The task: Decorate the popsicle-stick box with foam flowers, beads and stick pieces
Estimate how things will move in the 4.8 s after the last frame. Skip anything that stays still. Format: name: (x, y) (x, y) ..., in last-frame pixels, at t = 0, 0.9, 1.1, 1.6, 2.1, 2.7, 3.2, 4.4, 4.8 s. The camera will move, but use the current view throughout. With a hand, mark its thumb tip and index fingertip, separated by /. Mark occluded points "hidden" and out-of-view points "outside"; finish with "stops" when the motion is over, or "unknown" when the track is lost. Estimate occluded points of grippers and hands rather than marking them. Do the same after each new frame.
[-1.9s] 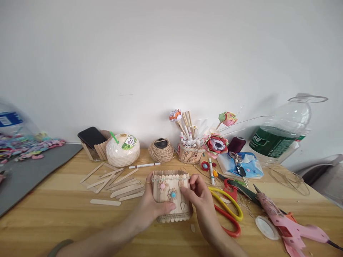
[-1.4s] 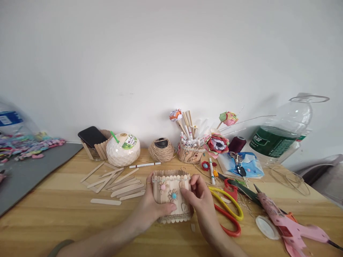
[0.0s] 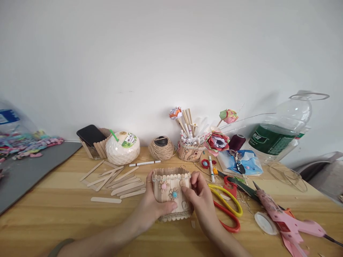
decorated popsicle-stick box: (172, 194) (173, 185) (172, 184) (172, 183) (169, 179) (169, 176) (171, 178) (172, 197) (175, 199)
left hand: (178, 201)/(157, 171) (171, 197)/(167, 167) (170, 196)/(170, 176) (170, 192)/(168, 175) (163, 201)/(164, 161) (162, 182)/(167, 179) (164, 195)/(168, 198) (156, 181)/(167, 182) (165, 204)/(174, 207)
right hand: (183, 185)/(195, 187) (183, 190)/(178, 169) (182, 193)/(177, 169) (178, 193)/(173, 172) (170, 203)/(175, 166) (179, 183)/(175, 173) (185, 189)/(178, 189) (190, 184)/(183, 177) (193, 189)/(184, 181)

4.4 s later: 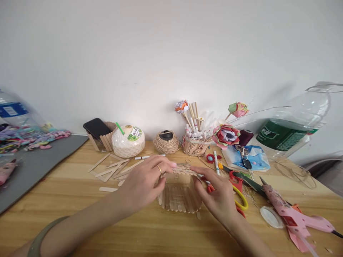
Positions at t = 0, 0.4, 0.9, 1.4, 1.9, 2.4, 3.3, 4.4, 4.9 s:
decorated popsicle-stick box: (180, 189) (183, 191) (182, 187) (181, 175) (177, 173) (177, 174) (178, 171) stops
left hand: (164, 174)/(175, 175) (174, 195)/(182, 198) (192, 227)/(189, 211) (176, 189)/(183, 192) (170, 178)/(175, 180) (168, 165)/(167, 165) (173, 175)/(172, 159) (172, 173)/(172, 163) (172, 175)/(172, 163)
right hand: (197, 177)/(190, 170) (201, 182)/(191, 174) (199, 180)/(190, 173) (185, 198)/(190, 156) (179, 189)/(187, 153) (180, 184)/(188, 153) (185, 177)/(183, 158) (189, 174)/(183, 155) (186, 180)/(182, 157)

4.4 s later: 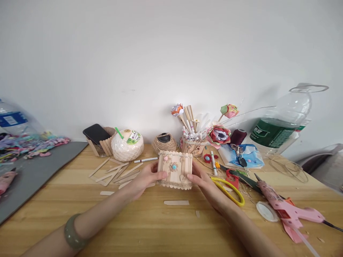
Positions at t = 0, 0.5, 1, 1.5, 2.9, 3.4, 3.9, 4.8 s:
wooden popsicle stick: (176, 203) (176, 203) (176, 203) (176, 203) (176, 203) (176, 203) (176, 203) (177, 216)
left hand: (170, 173)/(171, 164) (170, 175)/(170, 164) (171, 178)/(168, 163) (167, 175)/(169, 163) (170, 184)/(170, 162) (161, 190)/(167, 160) (150, 172)/(157, 155) (176, 231)/(181, 223)
right hand: (186, 173)/(181, 155) (183, 179)/(179, 158) (183, 179)/(179, 157) (186, 172)/(183, 157) (183, 180)/(182, 158) (183, 189)/(180, 158) (198, 194)/(193, 196) (184, 228)/(180, 227)

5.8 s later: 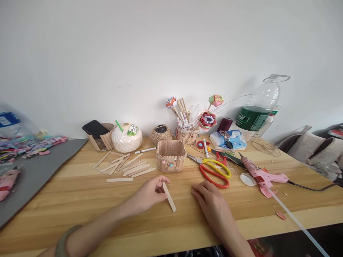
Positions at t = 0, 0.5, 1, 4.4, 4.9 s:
wooden popsicle stick: (169, 196) (170, 198) (173, 205) (179, 217) (177, 201)
left hand: (168, 197)/(170, 185) (168, 198)/(166, 196) (171, 203)/(176, 207) (188, 202)/(179, 204) (185, 195)/(176, 198)
right hand: (195, 189)/(191, 190) (205, 183)/(200, 179) (219, 175)/(211, 168) unknown

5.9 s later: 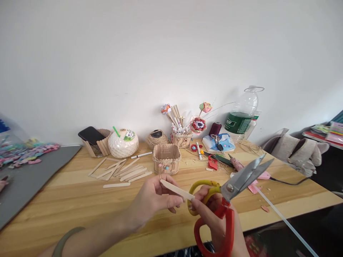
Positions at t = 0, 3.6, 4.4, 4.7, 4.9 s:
wooden popsicle stick: (177, 190) (168, 178) (179, 197) (169, 189) (171, 195)
scissors with red and yellow handles: (222, 198) hidden (207, 188) (203, 205) (202, 214)
left hand: (185, 199)/(176, 193) (177, 185)/(174, 188) (181, 196)/(181, 198) (174, 185)/(169, 189) (177, 188)/(172, 194)

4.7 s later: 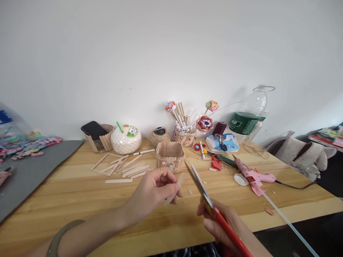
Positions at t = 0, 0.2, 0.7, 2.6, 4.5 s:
wooden popsicle stick: (175, 188) (177, 195) (180, 193) (179, 217) (176, 237)
scissors with red and yellow handles: (210, 207) (209, 216) (206, 215) hidden (201, 243)
left hand: (181, 185)/(175, 189) (184, 188)/(178, 194) (186, 192)/(183, 194) (188, 206)/(187, 214) (184, 221)/(184, 226)
right hand: (200, 219)/(201, 217) (198, 234)/(202, 230) (193, 227)/(199, 224) unknown

